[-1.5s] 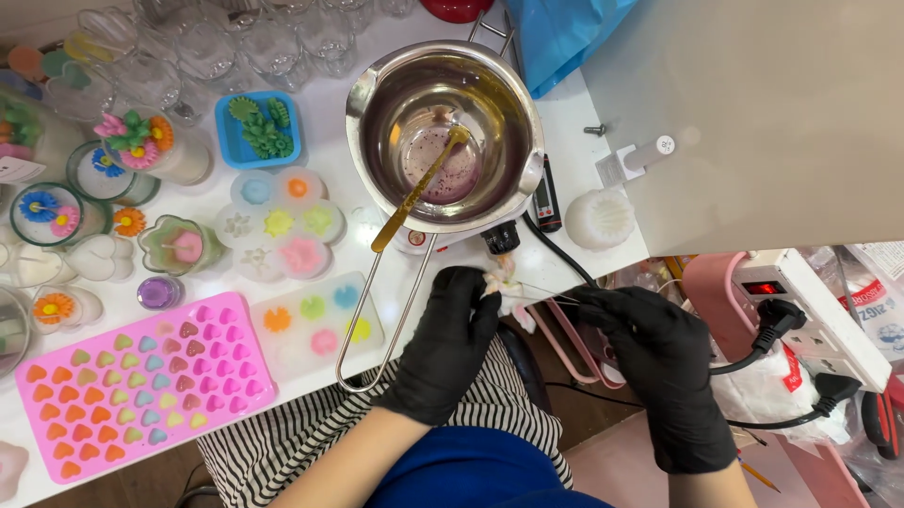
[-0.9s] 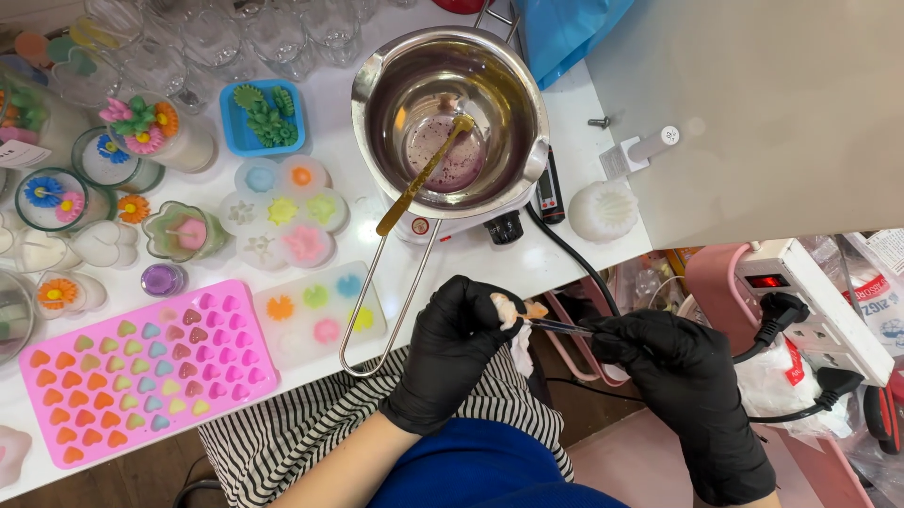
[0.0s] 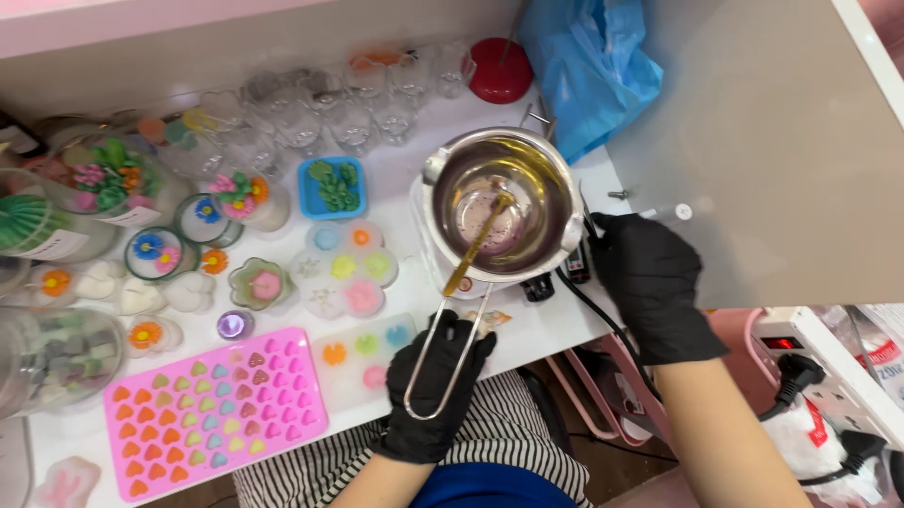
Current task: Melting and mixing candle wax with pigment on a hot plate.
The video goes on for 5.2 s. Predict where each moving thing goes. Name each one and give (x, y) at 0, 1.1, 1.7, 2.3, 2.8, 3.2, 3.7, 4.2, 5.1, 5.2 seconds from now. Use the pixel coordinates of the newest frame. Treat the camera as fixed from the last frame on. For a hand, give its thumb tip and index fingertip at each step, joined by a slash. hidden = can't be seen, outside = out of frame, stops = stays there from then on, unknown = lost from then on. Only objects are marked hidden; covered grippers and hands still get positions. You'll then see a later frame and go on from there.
steel melting pot with wire handle: (501, 206) (517, 220) (524, 218) (521, 215) (521, 214) (521, 215) (520, 216) (515, 232) (524, 240) (523, 239)
long gold stirring spoon: (477, 244) (617, 204) (598, 226) (598, 226) (594, 227) (590, 239) (600, 227) (622, 213) (581, 276) (543, 294)
left hand: (483, 346)/(478, 328) (488, 360)/(502, 338) (488, 362)/(495, 333) (487, 359)/(493, 331) (487, 359)/(493, 331) (487, 361)/(492, 331) (485, 361)/(489, 333) (482, 370)/(497, 357) (488, 383)/(501, 374) (489, 384)/(502, 374)
right hand: (606, 236)/(608, 235) (657, 189)/(634, 193) (654, 214)/(627, 215) (653, 215)/(626, 214) (651, 217)/(622, 219) (653, 218)/(624, 221) (658, 215)/(631, 216) (657, 205)/(647, 200) (594, 302)/(581, 270) (586, 308)/(575, 278)

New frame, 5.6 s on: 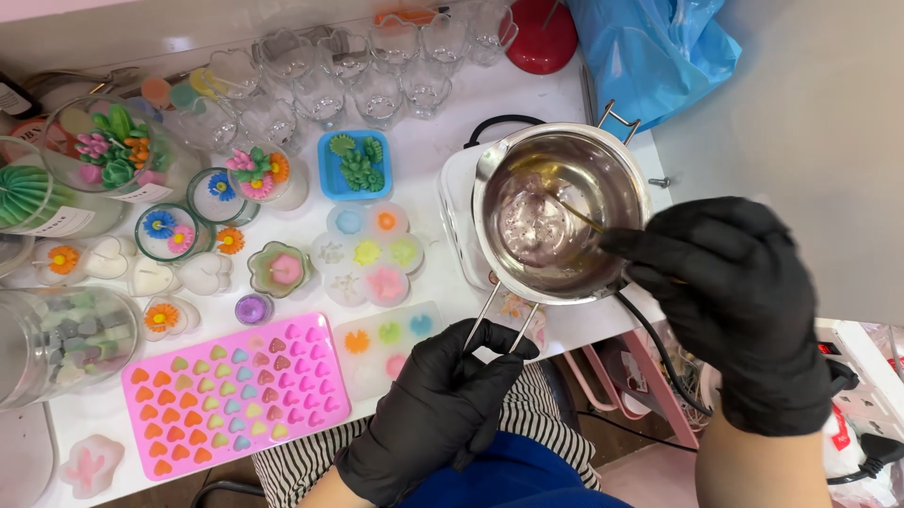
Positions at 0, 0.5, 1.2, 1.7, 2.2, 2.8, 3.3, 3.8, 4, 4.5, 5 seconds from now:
steel melting pot with wire handle: (561, 213) (563, 219) (558, 214) (548, 211) (551, 199) (551, 195) (555, 196) stops
long gold stirring spoon: (607, 231) (597, 240) (582, 270) (611, 266) (639, 205) (648, 211) (643, 212) (636, 216) (632, 219) (629, 218) (636, 213)
left hand: (517, 367)/(529, 353) (517, 371)/(534, 359) (516, 369)/(528, 357) (510, 367)/(518, 348) (499, 353)/(497, 321) stops
right hand: (642, 286)/(629, 263) (620, 285)/(623, 262) (604, 295)/(602, 269) (626, 278)/(636, 263) (693, 198)/(674, 194) (713, 202)/(688, 206) (716, 204)/(694, 207) (703, 212)/(692, 205) (703, 211)/(689, 205) (700, 214)/(682, 208) (707, 217)/(690, 208)

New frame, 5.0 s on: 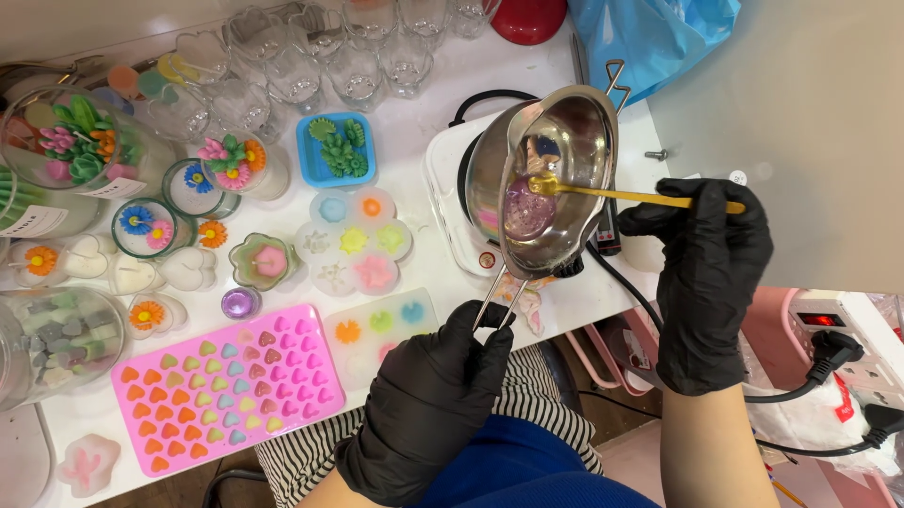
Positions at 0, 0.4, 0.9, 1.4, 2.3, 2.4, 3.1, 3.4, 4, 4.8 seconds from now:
steel melting pot with wire handle: (554, 181) (556, 181) (551, 178) (549, 179) (541, 174) (534, 177) (528, 184) (533, 192) (517, 183) (538, 180)
long gold stirring spoon: (636, 198) (634, 207) (633, 198) (641, 203) (574, 218) (574, 218) (574, 218) (574, 218) (574, 218) (597, 217)
right hand: (711, 199)/(693, 190) (709, 199)/(687, 195) (708, 195)/(689, 191) (719, 197)/(698, 195) (659, 246)/(631, 240) (597, 262)/(597, 253) (559, 277)/(586, 271) (553, 287)/(584, 276) (557, 282)/(605, 250) (666, 207)/(707, 173)

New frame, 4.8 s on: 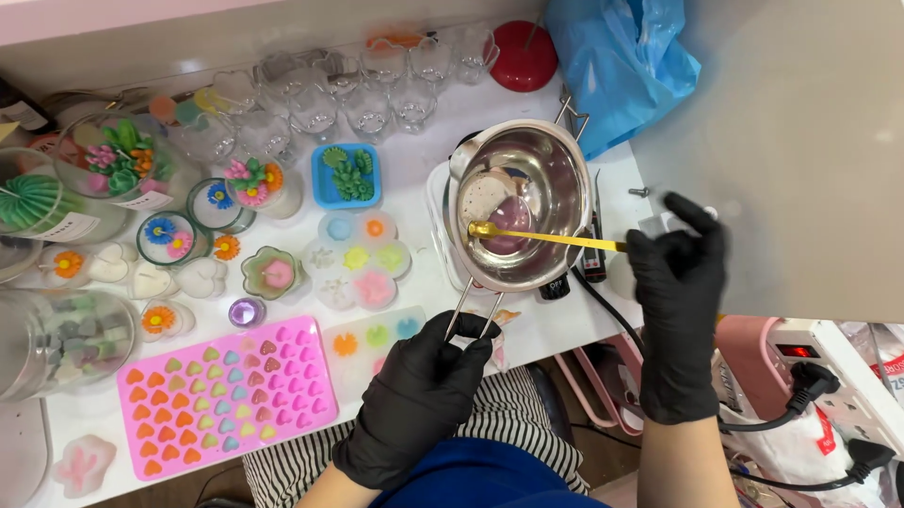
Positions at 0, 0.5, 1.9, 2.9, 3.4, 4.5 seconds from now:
long gold stirring spoon: (572, 240) (575, 179) (618, 180) (594, 204) (562, 212) (591, 216)
left hand: (483, 353)/(489, 332) (470, 345)/(482, 327) (470, 348)/(484, 341) (464, 357)/(464, 330) (472, 363)/(479, 345) (464, 369)/(466, 347)
right hand: (634, 234)/(668, 205) (615, 186)/(601, 183) (678, 171)/(675, 172) (659, 201)/(633, 200) (608, 216)/(607, 202) (634, 198)/(633, 189)

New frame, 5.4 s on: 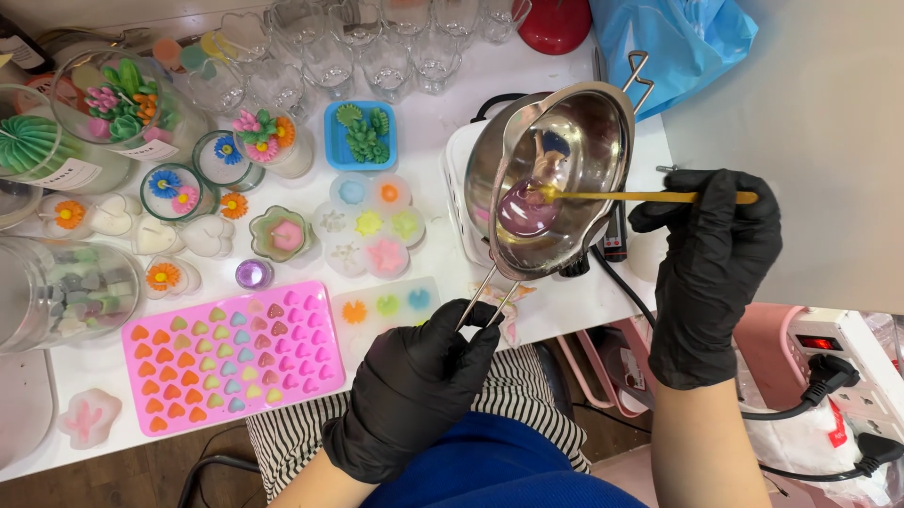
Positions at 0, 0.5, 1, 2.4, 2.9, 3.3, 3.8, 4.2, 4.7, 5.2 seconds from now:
steel melting pot with wire handle: (558, 182) (554, 182) (550, 181) (543, 191) stops
long gold stirring spoon: (647, 196) (621, 207) (616, 207) (609, 215) (604, 222) (606, 219) (619, 217) (616, 221) (612, 212) (609, 222)
right hand: (725, 184)/(703, 187) (699, 192)/(677, 195) (697, 198)/(677, 197) (678, 215)/(645, 208) (679, 216)/(642, 210) (680, 218)/(647, 213) (691, 208)/(661, 208) stops

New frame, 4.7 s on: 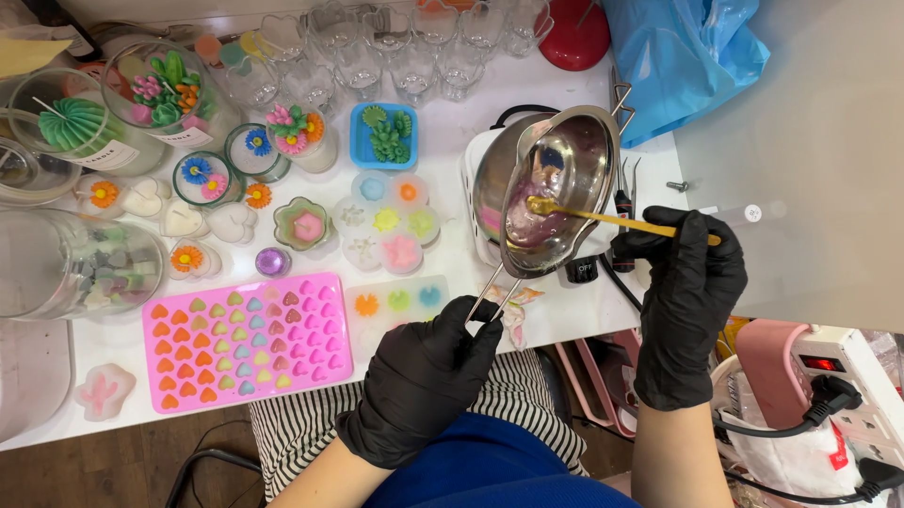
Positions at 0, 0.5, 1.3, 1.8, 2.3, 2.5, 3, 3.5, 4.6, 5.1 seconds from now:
long gold stirring spoon: (623, 222) (620, 231) (620, 231) (634, 220) (617, 230) (622, 227) (623, 223) (628, 229) (658, 221) (645, 224)
right hand: (693, 227)/(668, 225) (696, 225)/(672, 225) (696, 225)/(669, 224) (694, 228)/(674, 224) (687, 227)/(669, 223) (686, 226)/(672, 221) (686, 225)/(674, 225) (684, 228)/(671, 231) (718, 250)/(712, 243) (709, 239)/(696, 236)

